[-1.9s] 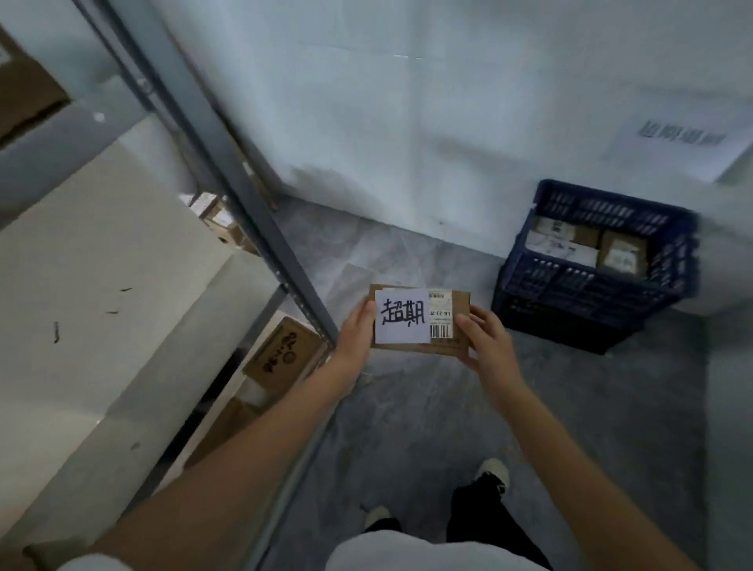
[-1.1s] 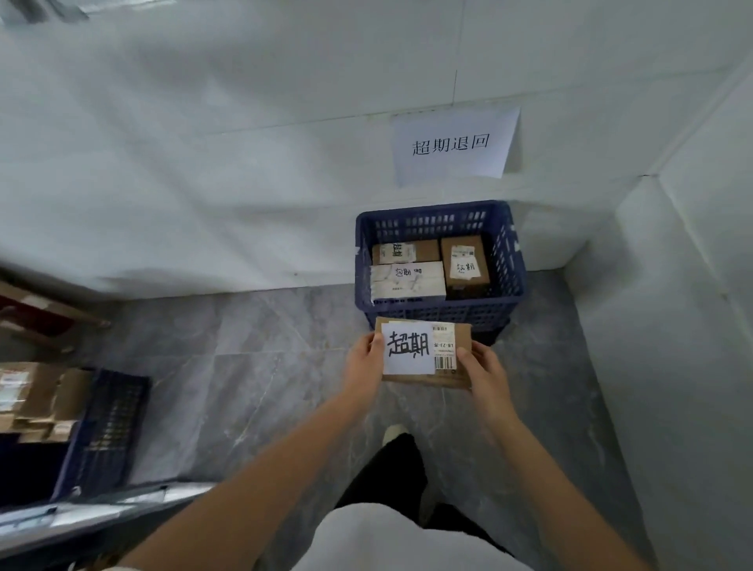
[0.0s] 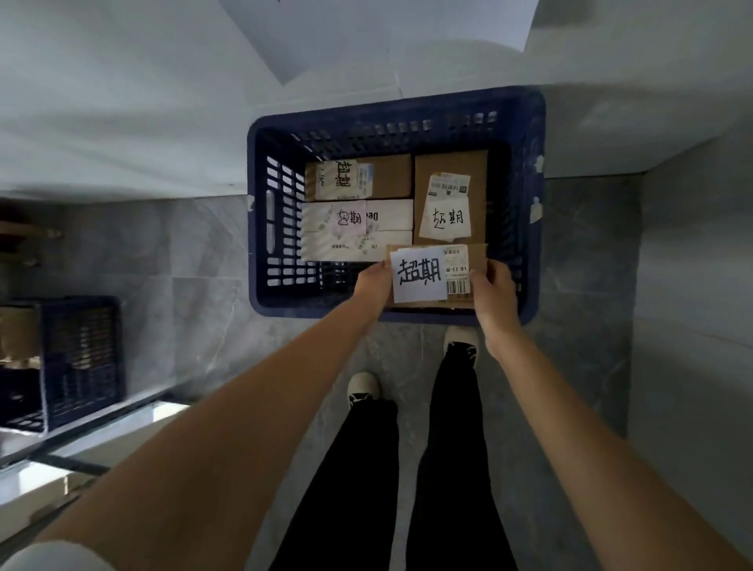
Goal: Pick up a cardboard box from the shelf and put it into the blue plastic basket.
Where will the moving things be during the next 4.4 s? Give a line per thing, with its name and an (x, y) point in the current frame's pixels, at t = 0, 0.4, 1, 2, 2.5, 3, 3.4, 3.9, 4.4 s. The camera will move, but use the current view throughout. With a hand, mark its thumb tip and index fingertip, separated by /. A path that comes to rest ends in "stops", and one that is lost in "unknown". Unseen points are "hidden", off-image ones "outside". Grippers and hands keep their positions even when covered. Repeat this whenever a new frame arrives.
small flat cardboard box with white note and barcode: (437, 276) (456, 281) (458, 278) (352, 340) hidden hidden hidden hidden hidden
left hand: (389, 270)/(403, 271) (417, 275)/(426, 278) (422, 276)/(428, 273) (193, 256)/(153, 210) outside unknown
right hand: (476, 267)/(479, 259) (489, 271)/(491, 273) (480, 268)/(481, 267) (242, 238)/(233, 173) outside outside unknown

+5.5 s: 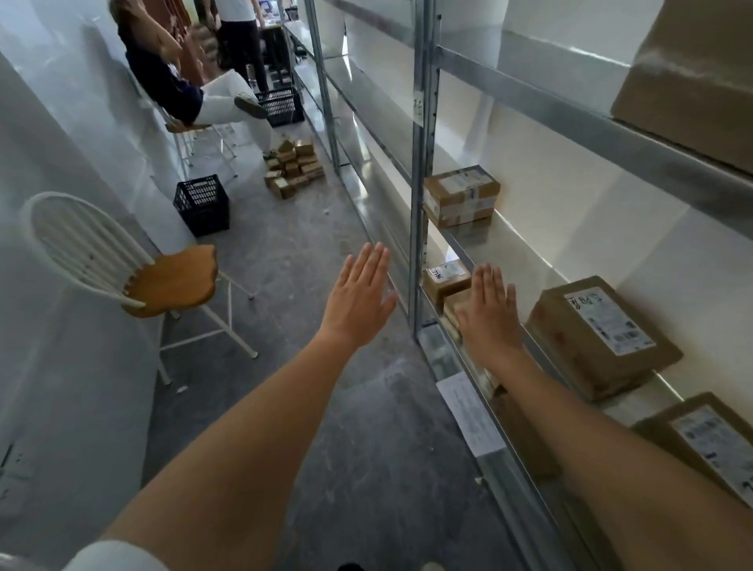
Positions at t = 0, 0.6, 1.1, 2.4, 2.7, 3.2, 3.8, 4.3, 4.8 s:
cardboard box with label marked 7786: (447, 281) (447, 281) (447, 281) (447, 281) (451, 277) (449, 272) (441, 266) stops
left hand: (395, 289)/(382, 248) (363, 247)/(367, 220) (383, 232)/(389, 216) (434, 268)/(436, 261) (431, 269)/(433, 275) (430, 270)/(433, 270) (452, 291)/(455, 285) (448, 283)/(455, 288) (446, 282)/(451, 288)
right hand: (457, 301)/(482, 265) (405, 281)/(427, 259) (415, 264)/(434, 248) (440, 280)/(450, 291) (439, 285)/(447, 293) (434, 289)/(439, 289) (453, 303)/(467, 307) (463, 303)/(463, 301) (464, 307)/(460, 305)

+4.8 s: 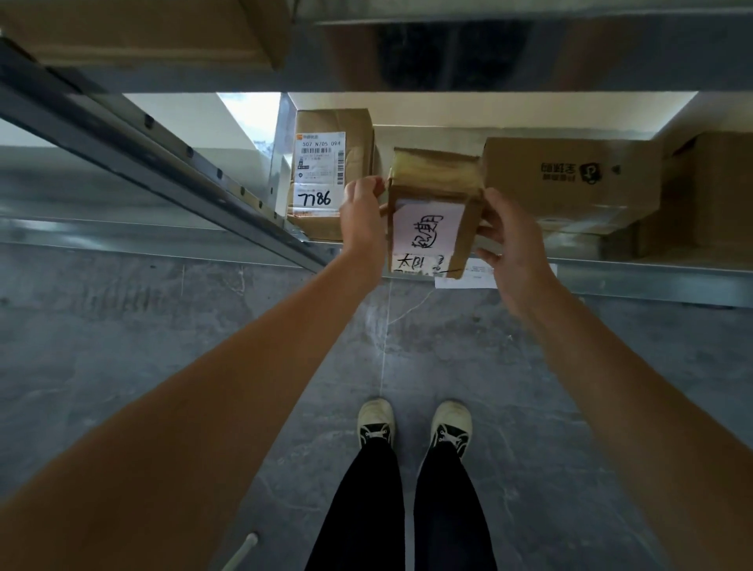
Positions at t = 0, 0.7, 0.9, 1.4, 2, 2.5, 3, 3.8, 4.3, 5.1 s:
small cardboard box with pink handwritten note: (433, 215) (429, 260) (418, 273) (428, 284) (621, 354) hidden hidden hidden hidden hidden
left hand: (375, 189)/(389, 189) (399, 219)/(422, 215) (381, 221)/(401, 220) (370, 296)/(376, 281) (540, 355)/(548, 308) unknown
right hand: (484, 193)/(471, 198) (459, 257)/(468, 259) (446, 274)/(461, 275) (474, 297)/(486, 294) outside/(733, 395) unknown

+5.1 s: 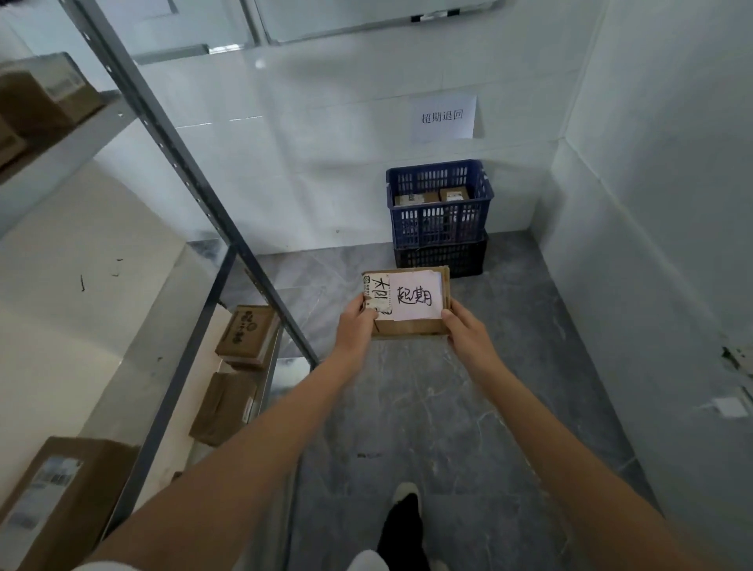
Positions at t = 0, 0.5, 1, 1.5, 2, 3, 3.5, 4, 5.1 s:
small cardboard box with pink handwritten note: (406, 301) (405, 207) (442, 159) (442, 138) (449, 127) (456, 174) (456, 178) (456, 173) (443, 98)
left hand: (372, 314)/(384, 293) (382, 228)/(391, 214) (420, 178)/(426, 169) (427, 150)/(427, 151) (435, 126)/(440, 131) (446, 172)/(442, 179) (448, 178)/(445, 183) (449, 174)/(438, 176) (330, 71)/(310, 58)
right hand: (443, 310)/(438, 293) (435, 227)/(436, 220) (461, 182)/(462, 178) (457, 158)/(458, 157) (461, 140)/(464, 142) (467, 172)/(465, 175) (466, 177)/(462, 181) (467, 169)/(471, 176) (344, 73)/(337, 59)

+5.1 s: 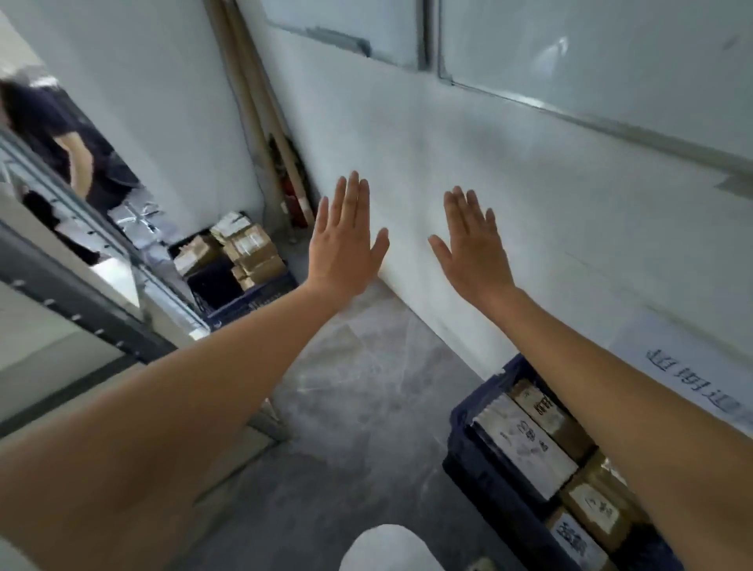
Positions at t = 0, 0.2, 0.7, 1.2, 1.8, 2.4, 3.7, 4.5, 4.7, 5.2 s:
left hand: (382, 228)/(359, 183) (203, 207)/(155, 159) outside unknown
right hand: (436, 235)/(452, 193) (268, 206)/(271, 155) outside outside outside outside outside outside outside outside

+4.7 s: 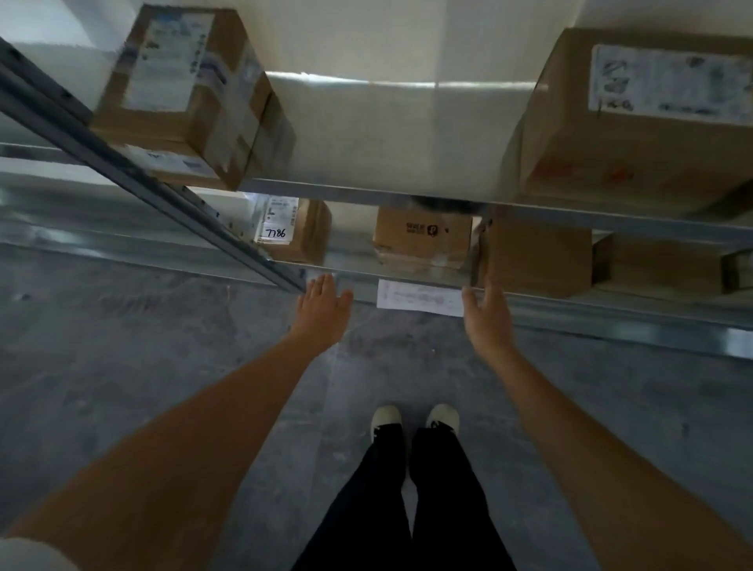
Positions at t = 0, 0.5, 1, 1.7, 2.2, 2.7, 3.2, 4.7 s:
long cardboard box with printed logo and numbered label: (424, 235) (424, 235) (423, 233) (417, 259) (407, 245) (406, 236) stops
large plain cardboard box with shipping label: (537, 257) (537, 257) (537, 257) (537, 257) (537, 257) (537, 257) (538, 254) (519, 263)
left hand: (345, 291)/(330, 276) (380, 270)/(362, 256) (380, 253)/(383, 241) (353, 243)/(368, 245) (356, 235)/(366, 239) (375, 227)/(364, 210) (493, 262)/(491, 264) (476, 276)/(480, 244)
right hand: (465, 286)/(489, 273) (445, 280)/(466, 274) (450, 254)/(456, 248) (471, 247)/(457, 257) (442, 250)/(437, 245) (464, 233)/(474, 230) (574, 284)/(573, 286) (560, 280)/(574, 256)

